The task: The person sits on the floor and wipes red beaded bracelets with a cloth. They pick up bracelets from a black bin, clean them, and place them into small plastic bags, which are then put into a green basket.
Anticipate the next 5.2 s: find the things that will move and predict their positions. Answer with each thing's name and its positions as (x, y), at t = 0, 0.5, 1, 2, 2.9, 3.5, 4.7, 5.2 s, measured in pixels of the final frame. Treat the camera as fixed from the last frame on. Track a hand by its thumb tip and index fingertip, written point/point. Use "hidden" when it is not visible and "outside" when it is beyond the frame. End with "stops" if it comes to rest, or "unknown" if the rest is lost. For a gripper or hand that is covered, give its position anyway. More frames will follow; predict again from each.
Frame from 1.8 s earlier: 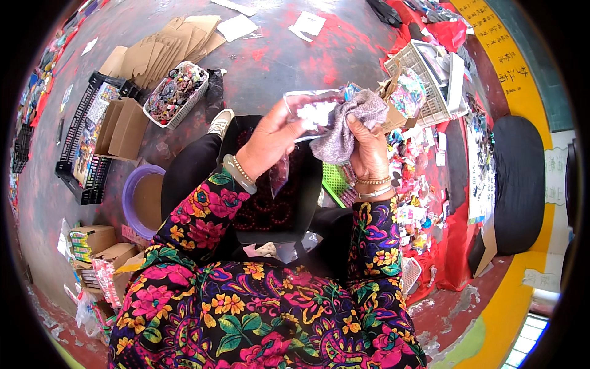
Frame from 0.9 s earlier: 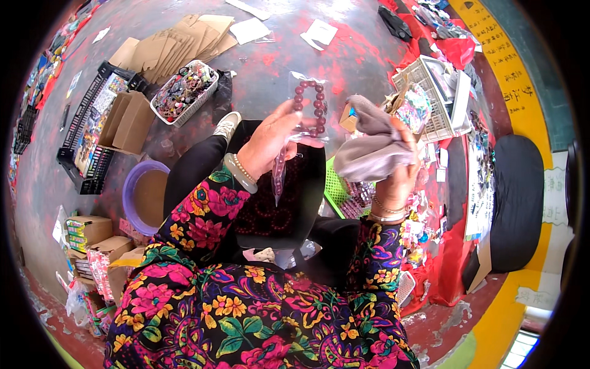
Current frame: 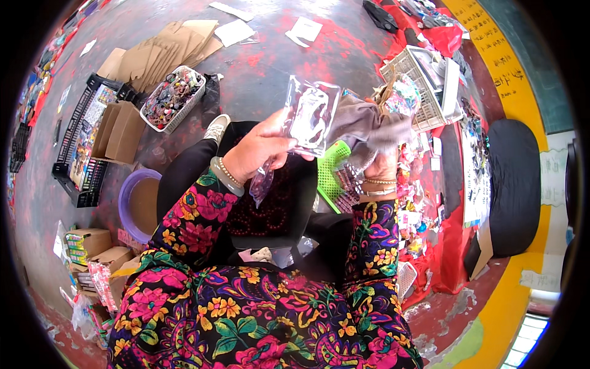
lilac-grey cloth: (367, 126) (322, 147) (307, 159) (318, 140) (364, 159) (349, 157) (312, 166) (318, 145)
red bead bracelet in clear bag: (310, 115) (319, 126) (298, 137) (296, 117) (278, 165) stops
red bead bracelet in clear bag: (261, 183) (259, 172) (261, 178) (247, 171) (257, 200) (260, 198) (299, 142) (326, 118)
left hand: (293, 142)/(302, 112) (297, 119)/(298, 123) (299, 130)/(301, 130) (285, 114)/(291, 118) (270, 170)/(269, 171) (261, 173)/(261, 174) (281, 99)/(286, 107) (314, 125)/(324, 117)
right hand: (384, 116)/(369, 105) (324, 137)/(323, 116) (308, 154)/(307, 136) (329, 129)/(327, 117) (375, 150)/(376, 142) (355, 147)/(355, 141) (318, 156)/(319, 133) (326, 133)/(325, 126)

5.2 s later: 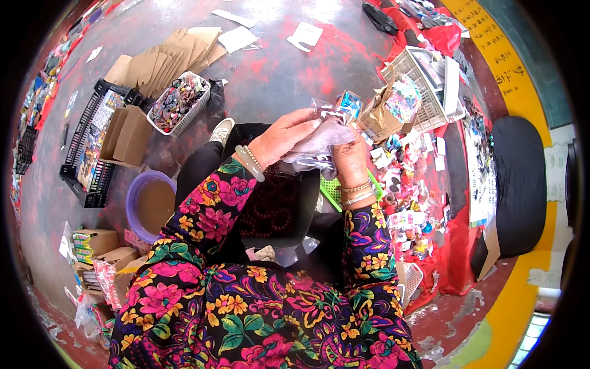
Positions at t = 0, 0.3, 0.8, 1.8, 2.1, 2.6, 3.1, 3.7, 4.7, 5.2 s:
lilac-grey cloth: (321, 143) (311, 150) (351, 126) (331, 135) (344, 127) (331, 136) (326, 147) (345, 136) (368, 124) (320, 162)
red bead bracelet in clear bag: (327, 117) (318, 121) (302, 123) (319, 110) (302, 98) (324, 113) (321, 121) (322, 121) (309, 111) (315, 123)
left hand: (315, 123)/(326, 116) (311, 128)/(322, 120) (305, 124)/(305, 120) (310, 130)/(319, 119) (288, 104)/(293, 99) (317, 129)/(320, 115) (317, 144)/(325, 134) (306, 129)/(312, 122) (296, 118)/(302, 109) (299, 127)/(312, 123)
right hand: (328, 132)/(327, 126) (324, 143)/(319, 122) (353, 124)/(366, 97) (346, 115)/(342, 106) (372, 110)/(370, 98) (338, 128)/(336, 111) (333, 128)/(333, 109) (362, 118)/(366, 99) (393, 119)/(390, 105) (322, 141)/(325, 108)

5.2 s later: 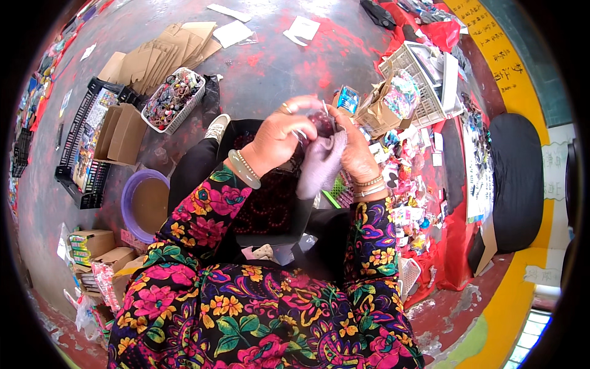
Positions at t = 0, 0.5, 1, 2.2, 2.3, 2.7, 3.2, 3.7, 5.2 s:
lilac-grey cloth: (321, 163) (315, 138) (325, 138) (332, 135) (318, 141) (318, 137) (335, 144) (330, 144) (342, 195)
red bead bracelet in clear bag: (315, 123) (312, 108) (309, 141) (296, 113) (293, 111) (303, 105) (260, 160) (245, 186) (261, 171)
left hand: (299, 126)/(313, 123) (304, 111)/(318, 108) (316, 142)/(323, 136) (284, 100)/(297, 97) (280, 98)/(292, 95) (295, 110)/(301, 108) (255, 160)/(256, 157) (240, 183)/(241, 182) (261, 118)/(270, 118)
right hand: (323, 142)/(326, 107) (333, 122)/(333, 109) (329, 131)/(327, 112) (340, 126)/(330, 111) (323, 124)/(316, 114) (327, 121)/(322, 116) (344, 125)/(339, 117) (337, 126)/(330, 121) (346, 186)/(350, 182)

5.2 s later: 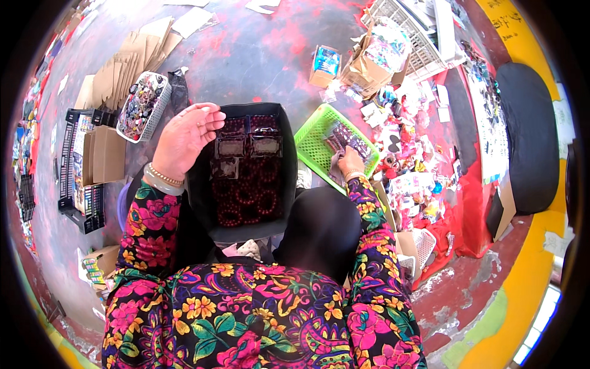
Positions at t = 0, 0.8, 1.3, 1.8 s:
lilac-grey cloth: (338, 168) (340, 150) (295, 139) (285, 127)
bunch of bagged red bracelets: (345, 140) (342, 134) (262, 106) (247, 93)
left hand: (202, 111)/(215, 107) (222, 122)/(232, 124) (233, 96)/(264, 90) (233, 100)/(241, 81)
right hand: (342, 157)/(346, 152) (343, 139)/(345, 138) (283, 122)/(278, 111) (284, 98)/(277, 97)

